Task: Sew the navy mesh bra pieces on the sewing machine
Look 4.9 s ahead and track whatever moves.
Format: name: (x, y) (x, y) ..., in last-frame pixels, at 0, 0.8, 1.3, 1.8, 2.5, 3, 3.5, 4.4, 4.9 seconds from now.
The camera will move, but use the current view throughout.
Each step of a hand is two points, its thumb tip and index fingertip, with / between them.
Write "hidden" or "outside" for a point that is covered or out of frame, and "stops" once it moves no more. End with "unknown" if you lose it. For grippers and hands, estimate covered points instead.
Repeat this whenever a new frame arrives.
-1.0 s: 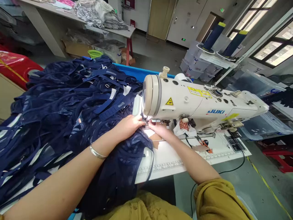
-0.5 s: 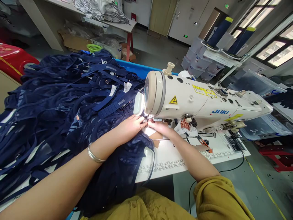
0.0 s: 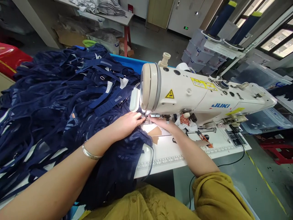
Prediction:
left hand: (136, 122)/(146, 119) (139, 121)/(147, 119) (138, 122)/(146, 120) (139, 122)/(145, 119) (141, 122)/(144, 120) (142, 122)/(145, 121) (146, 123)/(144, 124) (145, 124)/(143, 125) (142, 121)/(143, 121)

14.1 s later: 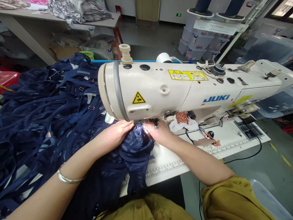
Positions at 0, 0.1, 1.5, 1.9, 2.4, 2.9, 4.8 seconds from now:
navy mesh bra: (134, 145) (134, 145) (132, 147) (133, 147) (132, 147) (132, 147) (127, 146)
left hand: (127, 131)/(137, 126) (127, 130)/(137, 126) (128, 129)/(137, 125) (128, 129)/(137, 124) (127, 129)/(137, 124) (127, 129)/(136, 124) (126, 126)/(127, 127)

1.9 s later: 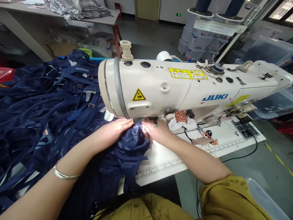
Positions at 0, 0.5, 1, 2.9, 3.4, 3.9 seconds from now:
navy mesh bra: (131, 145) (130, 146) (131, 145) (125, 145) (125, 145) (126, 149)
left hand: (127, 128)/(136, 123) (126, 127)/(136, 123) (126, 128)/(135, 123) (125, 124)/(126, 125) (127, 128)/(134, 128) (132, 133)/(136, 137)

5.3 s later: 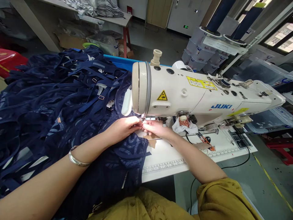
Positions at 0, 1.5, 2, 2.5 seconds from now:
left hand: (141, 126)/(140, 129) (135, 127)/(142, 124) stops
right hand: (140, 126)/(142, 130) (145, 121)/(143, 122) (147, 118)/(145, 117) (145, 118)/(143, 117)

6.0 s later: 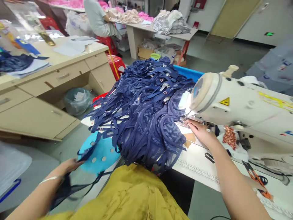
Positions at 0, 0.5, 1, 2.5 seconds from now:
navy mesh bra: (76, 174) (119, 160) (180, 140) (175, 129)
right hand: (192, 126)/(187, 122) (186, 128)/(182, 129) (191, 143)/(176, 133) (187, 129)/(188, 129)

